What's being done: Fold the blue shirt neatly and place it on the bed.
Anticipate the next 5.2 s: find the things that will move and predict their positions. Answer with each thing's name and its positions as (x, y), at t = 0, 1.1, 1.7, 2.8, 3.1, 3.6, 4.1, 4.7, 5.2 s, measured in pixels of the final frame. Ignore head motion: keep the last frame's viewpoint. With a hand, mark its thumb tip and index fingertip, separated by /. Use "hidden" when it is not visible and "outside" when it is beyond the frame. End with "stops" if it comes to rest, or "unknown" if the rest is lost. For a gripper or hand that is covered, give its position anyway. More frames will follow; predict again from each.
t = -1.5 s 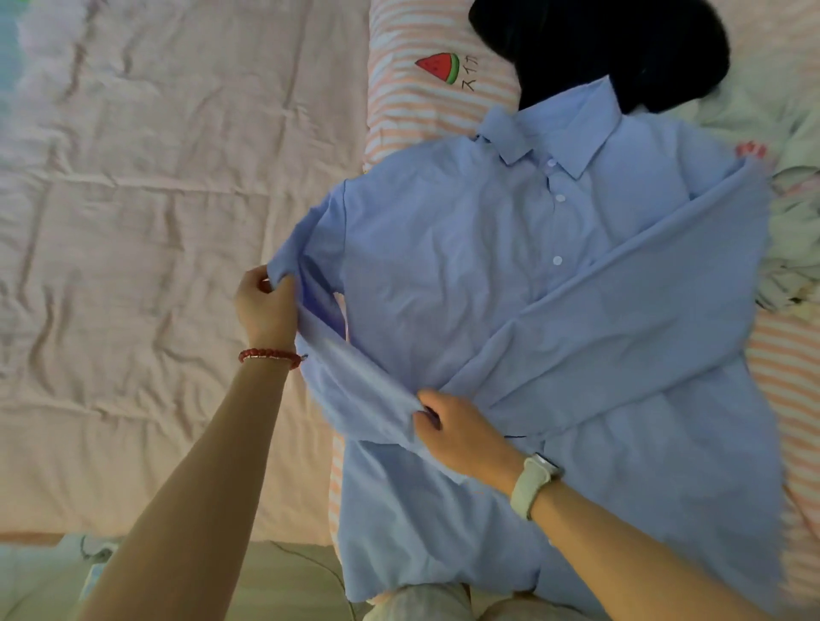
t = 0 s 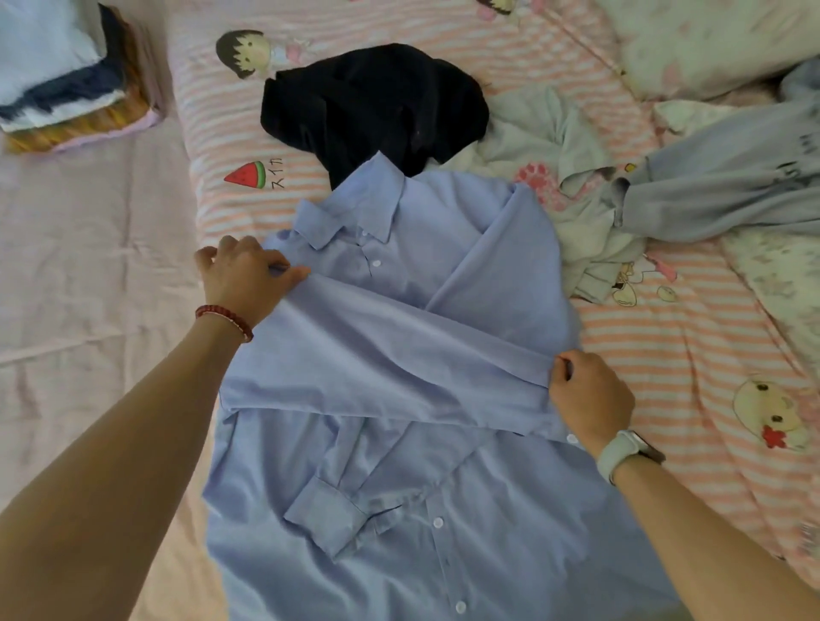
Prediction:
light blue button-up shirt: (416, 397) (392, 339) (386, 341) (439, 485) (437, 488) (436, 485) (433, 482) (428, 465) (431, 459)
left hand: (297, 261)/(282, 262) (291, 228)/(272, 233) (280, 205)/(269, 215) (389, 488)/(363, 446) (409, 553)/(404, 529) (329, 445)/(306, 407) (222, 390)/(225, 393) (295, 361)/(283, 366) (293, 364)/(279, 372)
right hand: (568, 360)/(565, 368) (441, 189)/(449, 159) (425, 168)/(432, 169) (494, 458)/(491, 401) (497, 483)/(510, 475) (478, 440)/(462, 403) (432, 381)/(415, 345) (521, 301)/(516, 294) (527, 288)/(534, 293)

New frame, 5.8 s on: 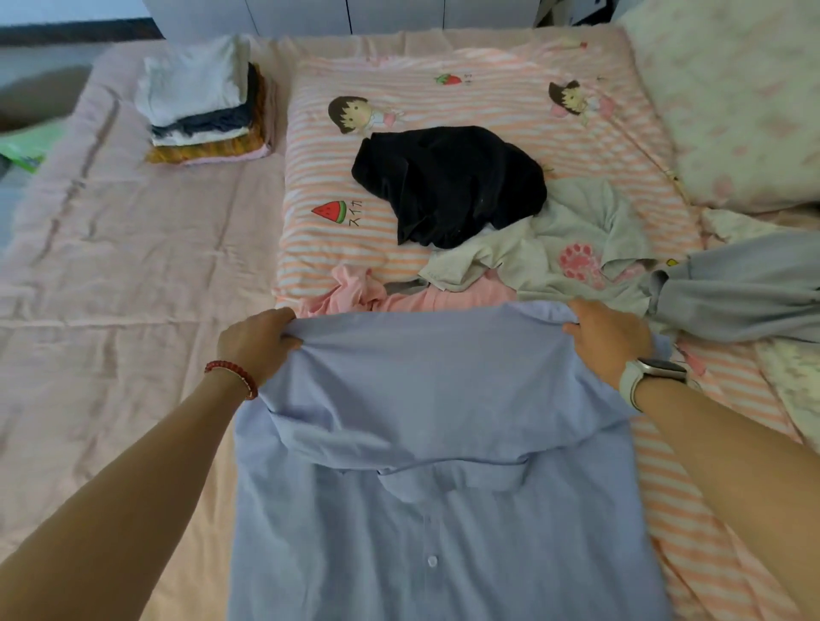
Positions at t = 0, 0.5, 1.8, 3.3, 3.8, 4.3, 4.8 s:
light blue button-up shirt: (442, 455) (435, 484) (435, 496) (431, 482) (441, 480) (427, 481) (415, 486)
left hand: (293, 332)/(285, 328) (258, 462)/(273, 456) (249, 418)/(248, 434) (515, 434)/(507, 396) (556, 490)/(546, 445) (558, 533)/(544, 484) (496, 515)/(498, 477)
right hand: (570, 315)/(577, 313) (623, 474)/(616, 461) (445, 461)/(448, 422) (635, 402)/(626, 393) (653, 425)/(657, 446) (605, 485)/(609, 477) (600, 486)/(600, 478)

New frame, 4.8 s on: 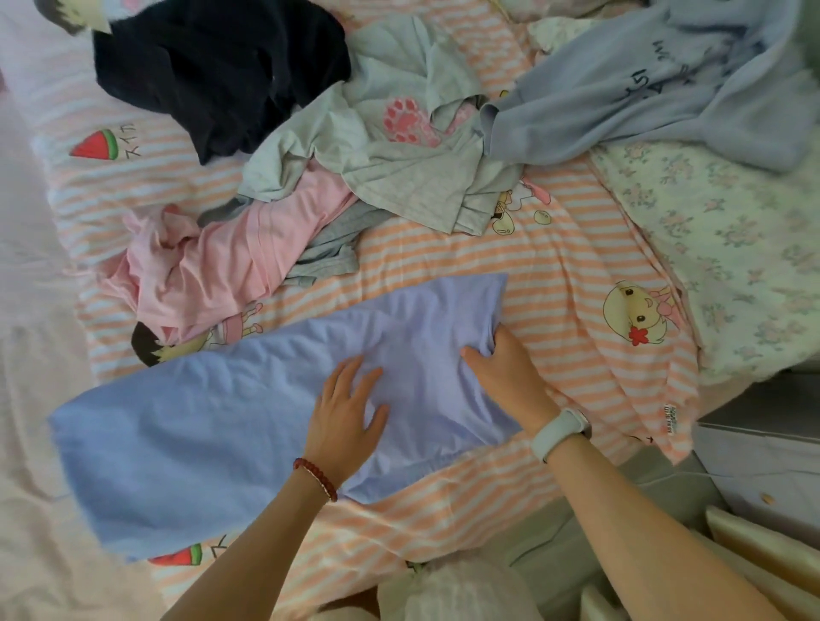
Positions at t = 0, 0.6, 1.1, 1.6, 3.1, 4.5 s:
light blue button-up shirt: (284, 416) (249, 433) (194, 444) (179, 464) (212, 457) outside
left hand: (383, 408)/(377, 373) (309, 383)/(324, 385) (177, 400)/(222, 403) (129, 451)/(123, 463) (98, 462)/(122, 462) outside
right hand: (463, 343)/(463, 336) (368, 428)/(371, 354) (256, 437)/(247, 417) (199, 451)/(206, 419) (284, 402)/(296, 390) outside

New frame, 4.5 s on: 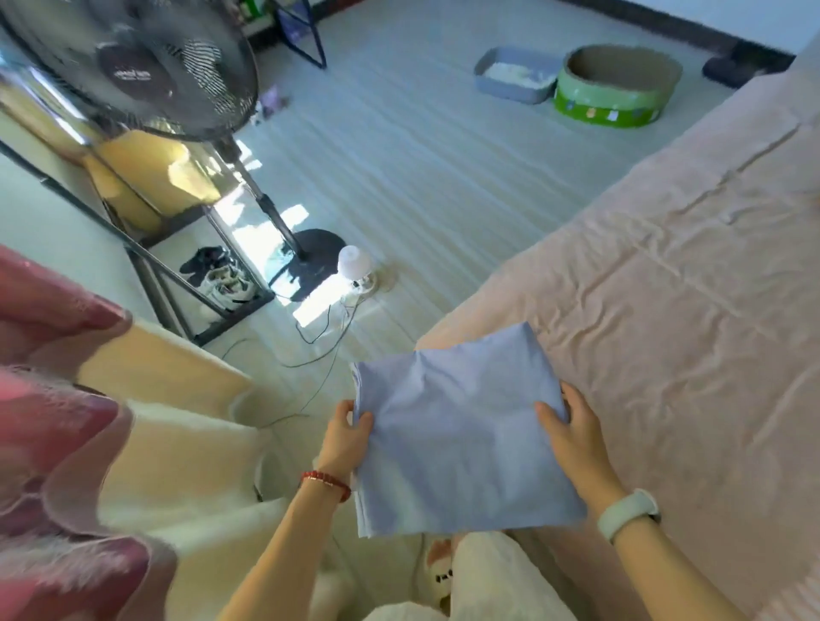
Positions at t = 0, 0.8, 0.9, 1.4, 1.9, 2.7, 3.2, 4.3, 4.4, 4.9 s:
light blue button-up shirt: (461, 438) (376, 205) (383, 186) (450, 115) (625, 74) outside outside outside outside outside
left hand: (371, 412)/(368, 410) (305, 154)/(303, 160) (318, 130)/(316, 136) (418, 53)/(415, 57) outside/(631, 1) outside outside outside outside outside
right hand: (536, 403)/(539, 383) (427, 167)/(434, 161) (433, 150)/(440, 147) (493, 93)/(502, 88) (671, 72)/(684, 82) outside outside outside outside (793, 101)/(803, 117)

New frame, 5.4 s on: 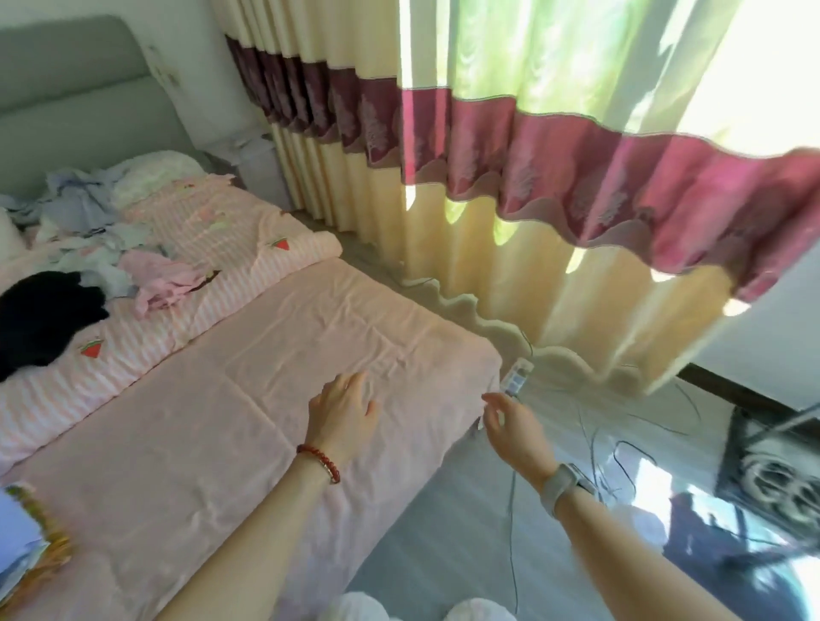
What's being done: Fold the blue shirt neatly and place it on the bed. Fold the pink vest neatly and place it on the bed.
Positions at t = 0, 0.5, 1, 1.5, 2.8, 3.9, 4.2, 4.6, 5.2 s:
pink sleeveless vest: (160, 279) (160, 279) (160, 279) (160, 279) (160, 279) (165, 236) (226, 237) (232, 249) (234, 243)
left hand: (371, 393)/(367, 373) (496, 309)/(490, 290) (493, 230)/(485, 221) (429, 204)/(419, 204) (207, 200)/(194, 207) (179, 231)/(184, 229) (247, 238)/(249, 249) (241, 252)/(234, 264) (201, 262)/(204, 285)
right hand: (488, 408)/(481, 394) (559, 320)/(550, 316) (545, 234)/(536, 234) (480, 194)/(478, 202) (221, 181)/(213, 190) (170, 217)/(172, 220) (233, 211)/(238, 217) (221, 231)/(221, 237) (187, 242)/(176, 249)

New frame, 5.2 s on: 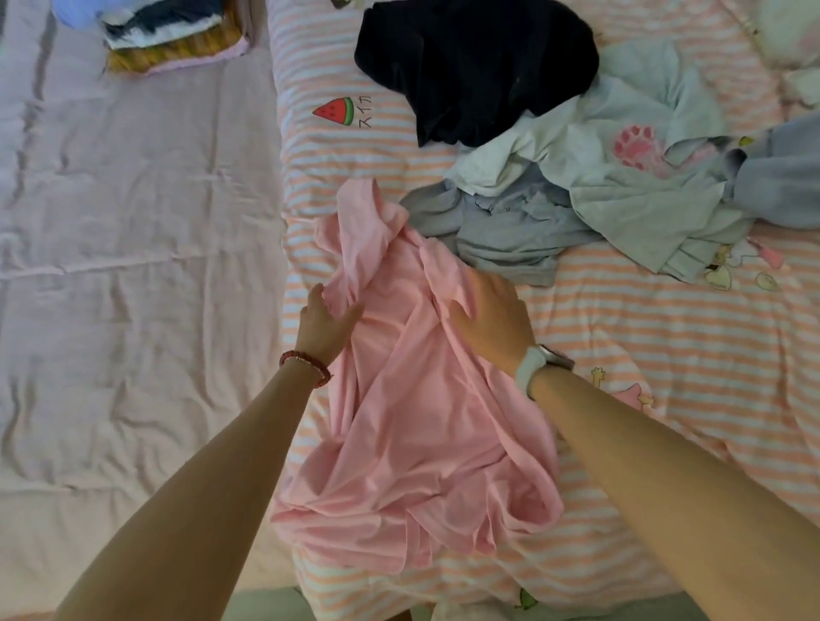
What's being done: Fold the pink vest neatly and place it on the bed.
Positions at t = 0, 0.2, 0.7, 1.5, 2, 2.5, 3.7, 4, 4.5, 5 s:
pink sleeveless vest: (416, 397) (413, 390) (424, 418) (406, 472) hidden hidden (441, 342) (441, 342) (433, 362) (439, 352)
left hand: (363, 301)/(318, 284) (364, 295)/(356, 307) (351, 313)/(325, 300) (268, 287)/(275, 263) unknown
right hand: (449, 301)/(466, 276) (453, 290)/(456, 286) (528, 290)/(521, 277) (566, 296)/(571, 294) unknown

